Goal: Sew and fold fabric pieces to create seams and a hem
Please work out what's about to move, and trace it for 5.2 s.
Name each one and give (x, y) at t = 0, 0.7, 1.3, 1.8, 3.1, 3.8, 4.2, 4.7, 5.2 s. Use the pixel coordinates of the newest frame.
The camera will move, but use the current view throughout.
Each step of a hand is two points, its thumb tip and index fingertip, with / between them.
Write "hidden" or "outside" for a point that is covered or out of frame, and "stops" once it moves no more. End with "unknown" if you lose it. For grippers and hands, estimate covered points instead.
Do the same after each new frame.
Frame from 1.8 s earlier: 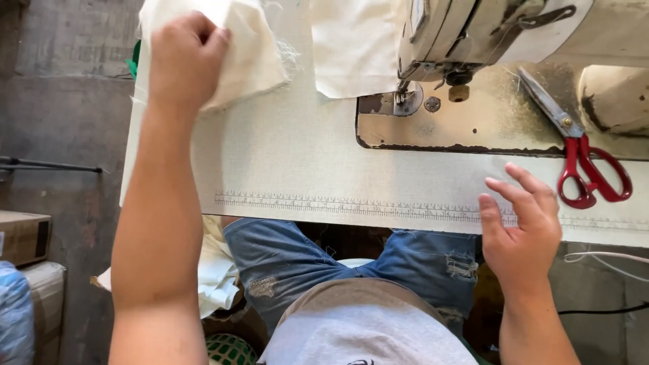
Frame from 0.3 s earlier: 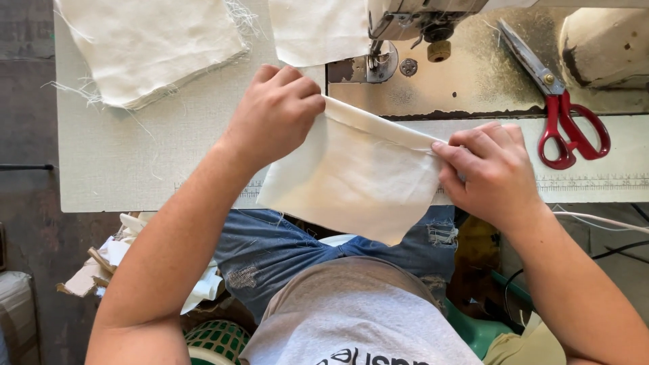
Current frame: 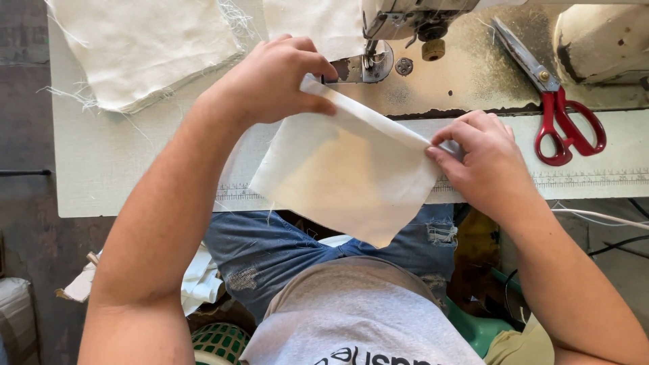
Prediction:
cream fabric piece: (345, 167) (356, 173) (358, 177) (364, 181) (336, 165) (333, 151) (332, 124) (332, 125) (331, 130)
left hand: (336, 111)/(333, 80) (332, 110)/(324, 112) (320, 105)/(323, 111) (317, 114)/(324, 125) (376, 154)/(373, 99) (379, 147)/(370, 92) (383, 148)/(376, 97) (381, 167)/(372, 114) (381, 195)/(377, 133)
right hand: (431, 153)/(434, 143) (439, 153)/(441, 153) (442, 158)/(443, 157) (446, 160)/(450, 160) (376, 141)/(378, 97) (586, 80)/(584, 78) (510, 153)/(524, 140) (380, 194)/(381, 191) (385, 217)/(376, 200)

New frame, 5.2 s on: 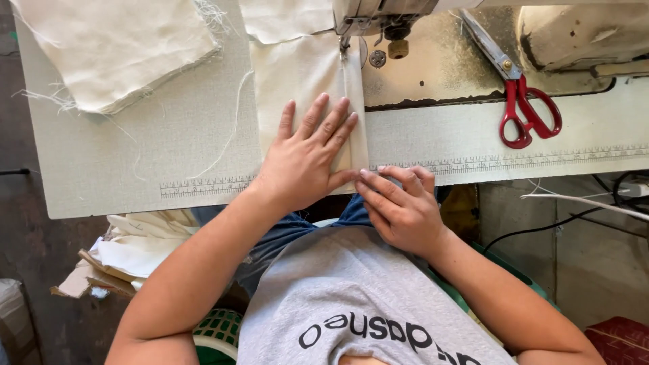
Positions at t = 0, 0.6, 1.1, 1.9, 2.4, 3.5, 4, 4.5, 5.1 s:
cream fabric piece: (308, 114) (307, 114) (308, 116) (296, 38) outside outside stops
cream fabric piece: (117, 46) (117, 46) (117, 46) (117, 46) (117, 46) outside outside (264, 103) (326, 145)
left hand: (362, 179)/(355, 115) (350, 166)/(344, 109) (349, 180)/(341, 128) (347, 100)/(334, 41) (335, 52)/outside (182, 23)/(162, 28) (183, 25)/(162, 35) (303, 119)/(293, 93) (305, 74)/(312, 78)
right hand: (366, 200)/(355, 184) (365, 198)/(357, 187) (362, 194)/(354, 179) (350, 124)/(342, 100) (360, 115)/(356, 81) (397, 137)/(400, 123) (395, 138)/(398, 123) (381, 136)/(390, 120) (394, 117)/(403, 108)

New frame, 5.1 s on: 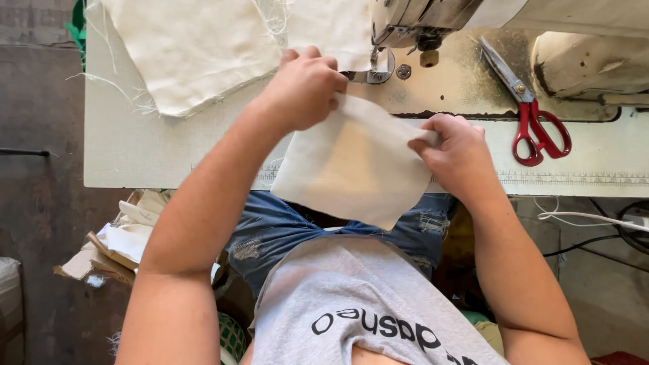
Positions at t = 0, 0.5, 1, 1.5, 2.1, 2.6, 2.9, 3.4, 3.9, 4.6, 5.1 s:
cream fabric piece: (353, 162) (352, 164) (345, 168) (341, 165) (352, 172) (318, 159) (322, 158) (330, 156) (330, 152) (329, 151) (324, 136)
left hand: (333, 97)/(339, 102) (305, 95)/(315, 107) (320, 108)/(323, 104) (321, 90)/(324, 101) (323, 107)/(318, 121) (360, 136)/(352, 105) (369, 153)/(366, 112) (373, 149)/(371, 107) (372, 146)/(371, 103) (374, 145)/(370, 97) (369, 141)/(364, 99)
right hand: (411, 144)/(421, 136) (431, 141)/(426, 145) (420, 154)/(422, 151) (422, 160)/(424, 161) (431, 164)/(426, 163) (363, 226)/(368, 208) (369, 169)/(374, 140) (372, 140)/(374, 105) (373, 138)/(371, 100) (373, 134)/(372, 94) (551, 130)/(582, 112)

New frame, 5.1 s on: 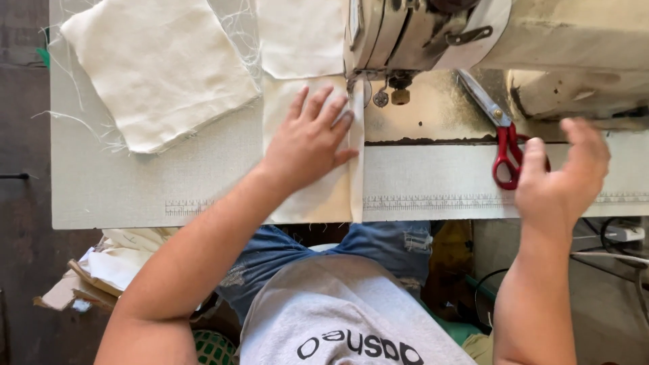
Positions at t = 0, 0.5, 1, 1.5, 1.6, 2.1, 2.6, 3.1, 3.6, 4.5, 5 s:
cream fabric piece: (312, 150) (315, 138) (316, 141) (316, 145) (316, 143) (312, 102) (308, 70) (296, 34) (304, 57) stops
cream fabric piece: (158, 69) (158, 69) (158, 69) (158, 69) (158, 69) (158, 69) (158, 69) (158, 69) (167, 66) (332, 191) (338, 187)
left hand: (358, 154)/(352, 112) (359, 166)/(358, 135) (360, 203)/(362, 151) (352, 205)/(346, 159) (351, 201)/(345, 159) (348, 165)/(344, 119) (351, 121)/(347, 68) (324, 49)/outside (234, 77)/(203, 75) (321, 142)/(338, 117) (310, 116)/(309, 125)
right hand: (537, 139)/(567, 122) (359, 208)/(363, 199) (362, 223)/(355, 213) (372, 228)/(355, 212) (373, 225)/(356, 208) (373, 186)/(354, 169) (370, 147)/(353, 126) (404, 132)/(388, 109) (427, 167)/(430, 155) (380, 179)/(386, 172) (407, 170)/(405, 164)

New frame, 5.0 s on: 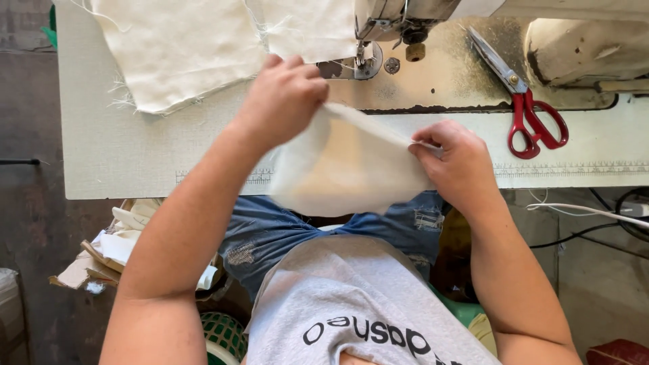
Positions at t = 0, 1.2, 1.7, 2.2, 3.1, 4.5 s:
cream fabric piece: (347, 162) (338, 165) (335, 164) (332, 169) (320, 160) (319, 130)
left hand: (316, 93)/(316, 103) (301, 109)/(311, 93) (301, 97)/(306, 94) (288, 107)/(291, 122) (364, 154)/(362, 112) (368, 131)/(363, 74)
right hand: (416, 148)/(415, 142) (408, 141)/(416, 142) (415, 143)/(415, 137) (409, 161)/(409, 163) (374, 160)/(371, 136) (593, 105)/(619, 83)

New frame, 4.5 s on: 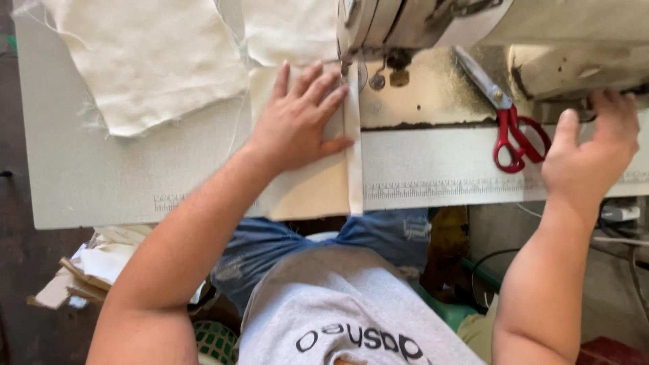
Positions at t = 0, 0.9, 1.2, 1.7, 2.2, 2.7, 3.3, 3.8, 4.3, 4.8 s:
cream fabric piece: (306, 142) (307, 132) (308, 134) (307, 134) (303, 86) (296, 52) (290, 36) stops
cream fabric piece: (152, 59) (152, 59) (152, 59) (152, 59) (152, 59) (152, 59) (152, 59) (135, 44) (310, 160) (327, 175)
left hand: (356, 142)/(349, 84) (360, 169)/(349, 125) (355, 196)/(354, 140) (346, 188)/(340, 145) (344, 149)/(338, 104) (345, 101)/(338, 55) (232, 34)/(213, 28) (186, 53)/(176, 55) (325, 172)/(315, 145) (309, 100)/(308, 109)
right hand: (572, 113)/(596, 92) (352, 200)/(354, 197) (364, 220)/(352, 200) (363, 216)/(351, 200) (360, 177)/(349, 160) (353, 136)/(344, 112) (406, 168)/(408, 145) (399, 163)/(402, 151) (372, 168)/(394, 139) (409, 155)/(405, 147)

